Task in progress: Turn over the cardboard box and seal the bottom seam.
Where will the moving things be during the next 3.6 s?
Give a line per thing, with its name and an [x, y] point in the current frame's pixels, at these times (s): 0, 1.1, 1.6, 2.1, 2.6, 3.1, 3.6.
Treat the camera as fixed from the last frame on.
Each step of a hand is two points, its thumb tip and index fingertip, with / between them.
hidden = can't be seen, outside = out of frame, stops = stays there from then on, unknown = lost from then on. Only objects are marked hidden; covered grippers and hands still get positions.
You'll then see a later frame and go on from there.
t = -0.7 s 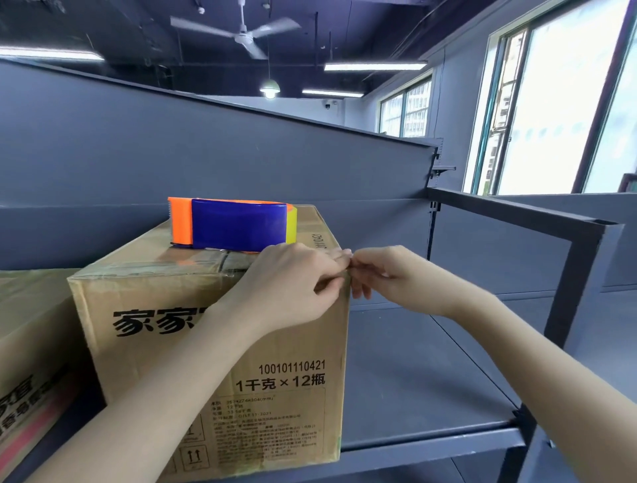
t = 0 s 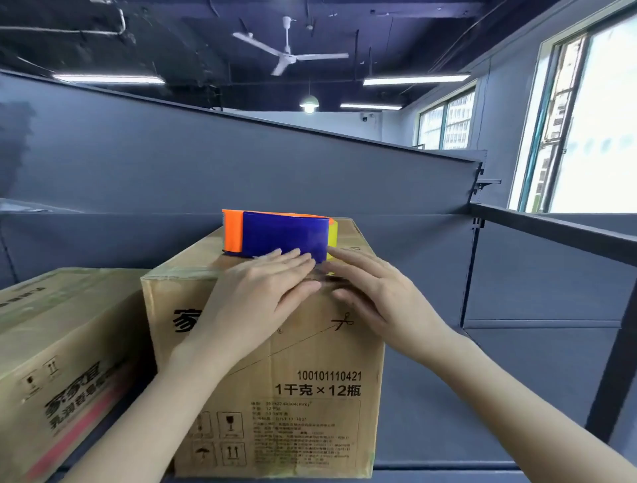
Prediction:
orange and blue tape dispenser: [280, 235] [280, 235] [271, 238] [272, 238] [409, 245] [458, 375] [429, 405]
left hand: [318, 285]/[312, 260] [235, 276]/[247, 263] [229, 273]/[247, 250] [245, 273]/[255, 256] [383, 275]/[395, 255] [437, 389]/[450, 364] [416, 438]/[421, 405]
right hand: [335, 288]/[325, 268] [261, 282]/[246, 270] [275, 233]/[283, 218] [272, 234]/[271, 214] [422, 247]/[408, 234] [470, 385]/[463, 363] [431, 416]/[425, 390]

